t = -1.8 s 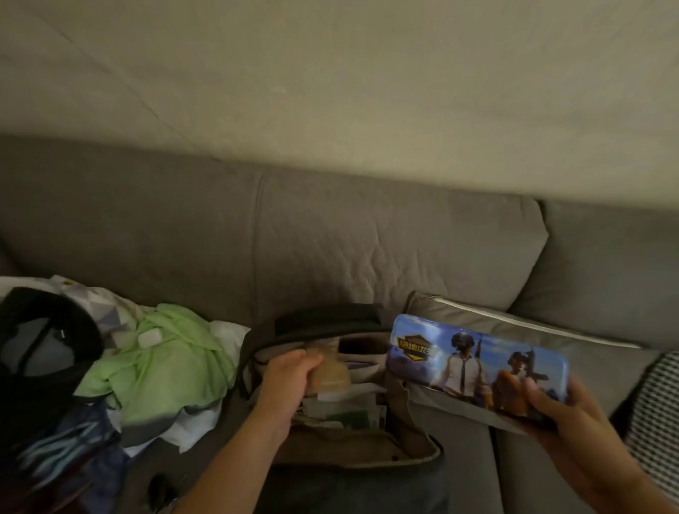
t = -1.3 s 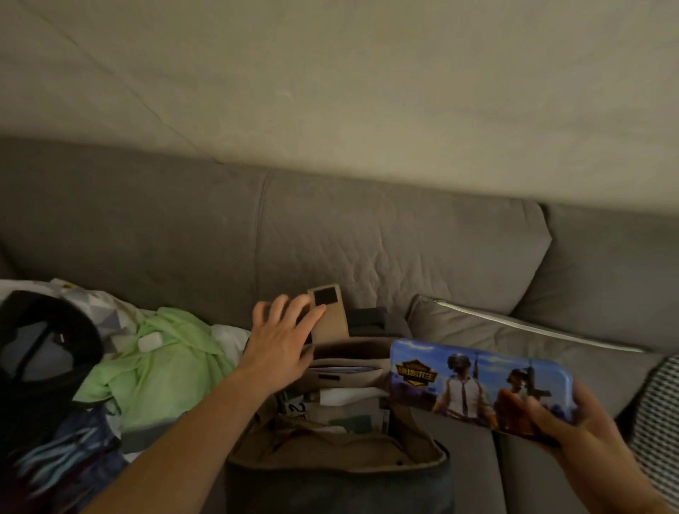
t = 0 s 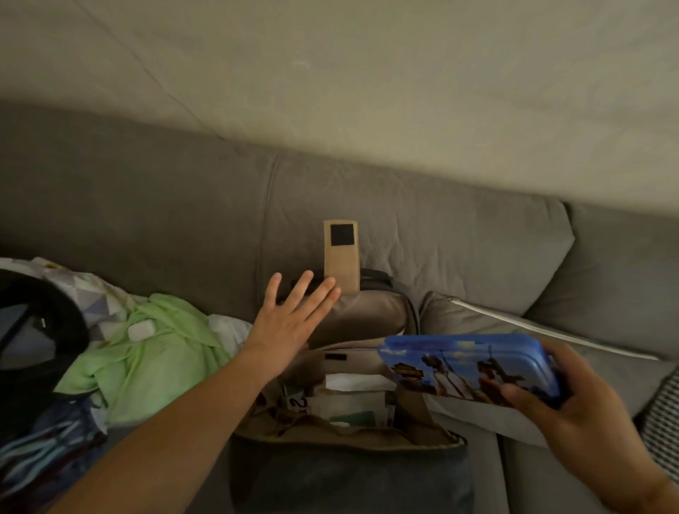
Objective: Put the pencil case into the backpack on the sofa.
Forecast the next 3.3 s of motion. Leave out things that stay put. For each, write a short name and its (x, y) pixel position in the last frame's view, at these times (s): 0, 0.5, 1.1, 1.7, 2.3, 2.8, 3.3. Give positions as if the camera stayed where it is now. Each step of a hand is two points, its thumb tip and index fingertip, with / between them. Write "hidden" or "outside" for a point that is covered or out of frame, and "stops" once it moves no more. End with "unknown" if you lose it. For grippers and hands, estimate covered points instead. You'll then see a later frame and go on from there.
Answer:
blue printed pencil case: (470, 370) (379, 316) (358, 340) (355, 329) hidden hidden hidden
dark gray backpack with tan lining: (350, 413) (347, 417) (351, 413) (347, 406) (344, 413) (349, 411) (341, 370)
left hand: (301, 345)/(328, 284) (305, 372)/(330, 289) (315, 354)/(335, 285) (304, 357)/(308, 334) (290, 346)/(284, 342) (226, 401)/(247, 358) (272, 393)/(250, 367)
right hand: (501, 395)/(512, 358) (388, 323)/(388, 295) (377, 347)/(373, 338) (368, 265)/(347, 290) (338, 368)/(331, 354) (410, 368)/(393, 346) (418, 415)/(443, 389)

